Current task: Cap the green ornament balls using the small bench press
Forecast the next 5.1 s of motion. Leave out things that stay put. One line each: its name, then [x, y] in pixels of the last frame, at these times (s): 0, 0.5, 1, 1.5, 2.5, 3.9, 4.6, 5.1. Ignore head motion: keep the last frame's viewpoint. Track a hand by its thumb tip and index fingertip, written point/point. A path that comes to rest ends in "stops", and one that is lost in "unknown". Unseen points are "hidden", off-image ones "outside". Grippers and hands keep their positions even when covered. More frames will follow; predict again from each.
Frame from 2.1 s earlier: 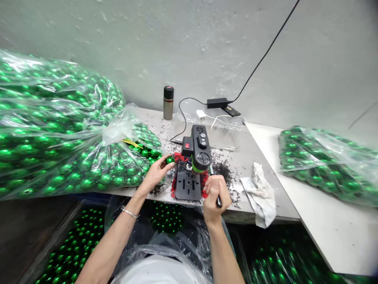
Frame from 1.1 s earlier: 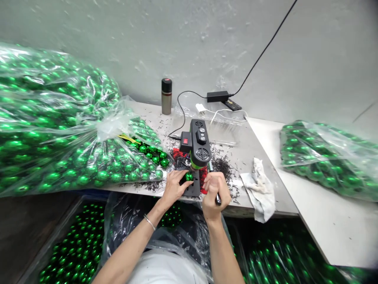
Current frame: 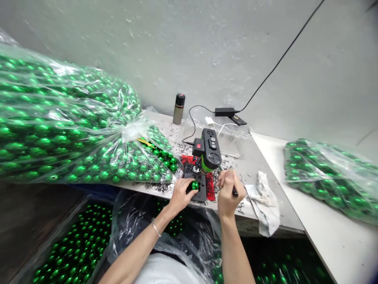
press lever with black grip: [234, 192] [226, 198] [225, 199] [227, 197] [216, 205] [225, 199] [225, 199] [228, 197]
green ornament ball: [173, 167] [177, 167] [180, 173] [193, 180] [196, 183] hidden hidden hidden
green ornament ball: hidden hidden hidden [174, 163] [174, 163] hidden [188, 176] [197, 181]
left hand: [196, 191]/[196, 181] [180, 169]/[180, 166] [178, 168]/[182, 164] [194, 183]/[194, 175] [199, 187]/[197, 178] [177, 163]/[178, 162] [189, 175]/[187, 173] [197, 185]/[196, 177]
right hand: [227, 175]/[218, 184] [222, 180]/[214, 189] [222, 182]/[214, 192] [224, 180]/[215, 188] [215, 194]/[207, 197] [222, 183]/[213, 192] [222, 183]/[213, 190] [224, 179]/[215, 185]

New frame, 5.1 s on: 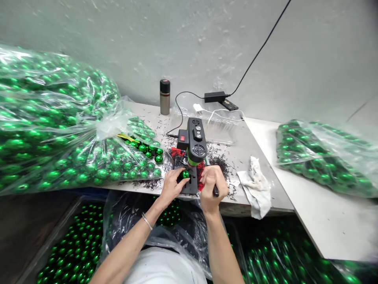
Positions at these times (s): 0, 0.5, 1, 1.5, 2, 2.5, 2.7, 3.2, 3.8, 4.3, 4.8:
press lever with black grip: [215, 190] [205, 197] [207, 197] [212, 193] [212, 194] [212, 194] [212, 194] [212, 194] [214, 192] [212, 194] [205, 198]
green ornament ball: [185, 174] [186, 173] [185, 175] [164, 217] hidden hidden hidden hidden hidden hidden hidden
green ornament ball: [159, 151] [159, 151] [159, 151] [159, 152] [167, 160] [173, 166] [177, 167] [174, 165] [185, 175] stops
left hand: [188, 177]/[187, 169] [189, 178]/[187, 170] [189, 178]/[187, 170] [161, 158]/[160, 154] [171, 162]/[170, 156] [172, 162]/[173, 160] [175, 166]/[175, 163] [172, 164]/[172, 165] [187, 179]/[187, 169] stops
right hand: [210, 172]/[201, 178] [204, 186]/[196, 191] [207, 182]/[200, 190] [209, 175]/[201, 186] [208, 177]/[200, 187] [207, 177]/[201, 188] [207, 177]/[200, 187] [207, 177]/[200, 185] [208, 174]/[201, 185] [208, 176]/[201, 185] [203, 187]/[196, 191]

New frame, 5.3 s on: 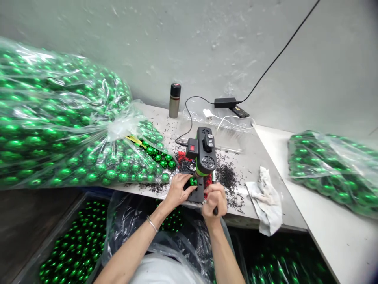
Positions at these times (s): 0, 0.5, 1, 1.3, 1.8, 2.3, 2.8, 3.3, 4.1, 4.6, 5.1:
press lever with black grip: [215, 209] [223, 207] [221, 208] [229, 203] [229, 204] [223, 208] [214, 209] [224, 209] [220, 208] [232, 202] [229, 205]
green ornament ball: [193, 181] [171, 225] hidden hidden hidden hidden hidden hidden hidden hidden hidden
green ornament ball: [172, 164] [172, 166] [175, 166] [187, 175] [196, 179] [197, 180] [196, 179] [194, 181] hidden hidden hidden
green ornament ball: hidden hidden hidden [169, 158] [169, 158] [169, 158] [169, 158] [169, 158] [172, 156] [187, 176] [193, 182]
left hand: [196, 184]/[194, 176] [175, 171]/[174, 163] [179, 166]/[177, 164] [192, 177]/[189, 174] [195, 183]/[193, 175] [195, 184]/[193, 176] [195, 184]/[194, 177] [193, 186]/[192, 178] [174, 160]/[174, 155] [189, 179]/[189, 173] [194, 185]/[193, 178]
right hand: [215, 194]/[207, 201] [219, 188]/[210, 199] [218, 188]/[209, 200] [224, 182]/[214, 192] [222, 181]/[213, 190] [218, 188]/[211, 198] [212, 198]/[204, 201] [217, 189]/[212, 201] [217, 190]/[209, 200] [225, 179]/[216, 190] [222, 183]/[214, 195]

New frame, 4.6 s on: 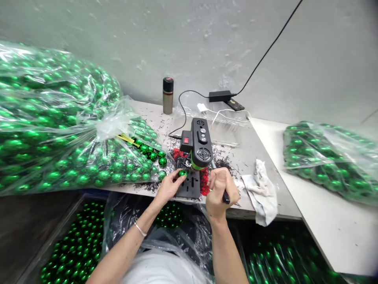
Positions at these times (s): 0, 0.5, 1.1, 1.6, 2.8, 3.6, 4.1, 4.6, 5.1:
press lever with black grip: [226, 197] [223, 200] [210, 205] [208, 204] [217, 202] [223, 197] [221, 198] [213, 204] [208, 205]
green ornament ball: [182, 173] [188, 179] [190, 178] [190, 178] hidden hidden hidden hidden hidden
green ornament ball: [162, 162] [162, 162] [162, 162] [162, 162] [169, 161] [185, 178] [187, 177] stops
left hand: [185, 176]/[184, 170] [189, 182]/[189, 175] [191, 181]/[189, 173] [191, 181]/[189, 173] [170, 163]/[171, 158] [186, 182]/[187, 173] [190, 181]/[188, 173] stops
right hand: [218, 175]/[209, 186] [215, 179]/[207, 191] [207, 193]/[200, 197] [207, 194]/[199, 197] [212, 182]/[204, 190] [215, 176]/[208, 185] [215, 177]/[207, 186] [209, 187]/[202, 196] [207, 193]/[200, 197]

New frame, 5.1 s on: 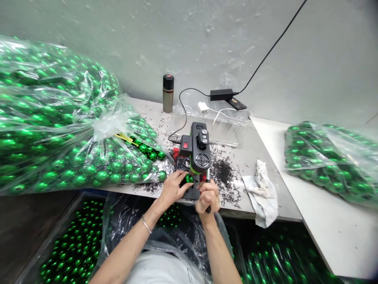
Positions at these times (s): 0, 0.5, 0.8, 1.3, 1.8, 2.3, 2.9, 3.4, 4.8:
press lever with black grip: [208, 207] [222, 205] [217, 207] [215, 207] [218, 205] [225, 202] [223, 203] [209, 208] [219, 205]
green ornament ball: [189, 178] [184, 185] [174, 221] hidden hidden hidden hidden hidden hidden
green ornament ball: [162, 155] [162, 155] [162, 155] [167, 161] [173, 167] [179, 176] [188, 178] [189, 179] hidden
left hand: [191, 182]/[189, 175] [185, 190]/[186, 180] [170, 189]/[172, 178] [163, 157]/[165, 157] [172, 165]/[175, 162] [184, 175]/[182, 170] [189, 181]/[188, 173] [190, 181]/[189, 173] [165, 161]/[167, 162]
right hand: [207, 196]/[199, 199] [216, 184]/[207, 196] [213, 187]/[205, 199] [212, 188]/[203, 199] [215, 185]/[206, 196] [218, 178]/[208, 188] [216, 181]/[208, 190] [207, 194]/[201, 200] [215, 184]/[205, 196]

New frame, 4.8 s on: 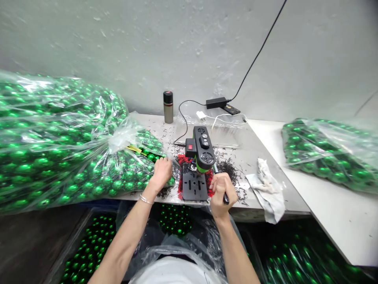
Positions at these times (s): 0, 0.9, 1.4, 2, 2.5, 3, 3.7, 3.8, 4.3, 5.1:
press lever with black grip: [226, 198] [231, 192] [228, 196] [217, 204] [214, 202] [230, 194] [224, 197] [226, 198] [231, 192] [228, 196]
green ornament ball: hidden [193, 179] [195, 181] [196, 181] [196, 181] [192, 194] hidden hidden hidden hidden
green ornament ball: hidden [169, 166] [169, 166] [169, 166] [169, 166] [169, 166] [173, 164] [174, 163] [188, 180] [195, 181]
left hand: [172, 167]/[174, 167] [195, 181]/[193, 175] [197, 184]/[195, 176] [198, 184]/[195, 177] [198, 184]/[195, 176] [192, 197]/[191, 188] [175, 166]/[174, 164] [177, 165]/[176, 161] [192, 180]/[190, 176] [197, 186]/[194, 178]
right hand: [220, 180]/[212, 192] [222, 173]/[218, 186] [221, 178]/[216, 192] [215, 193]/[208, 197] [211, 192]/[206, 196] [222, 174]/[214, 184] [219, 180]/[211, 188] [219, 181]/[211, 190] [223, 172]/[216, 184] [221, 179]/[214, 190]

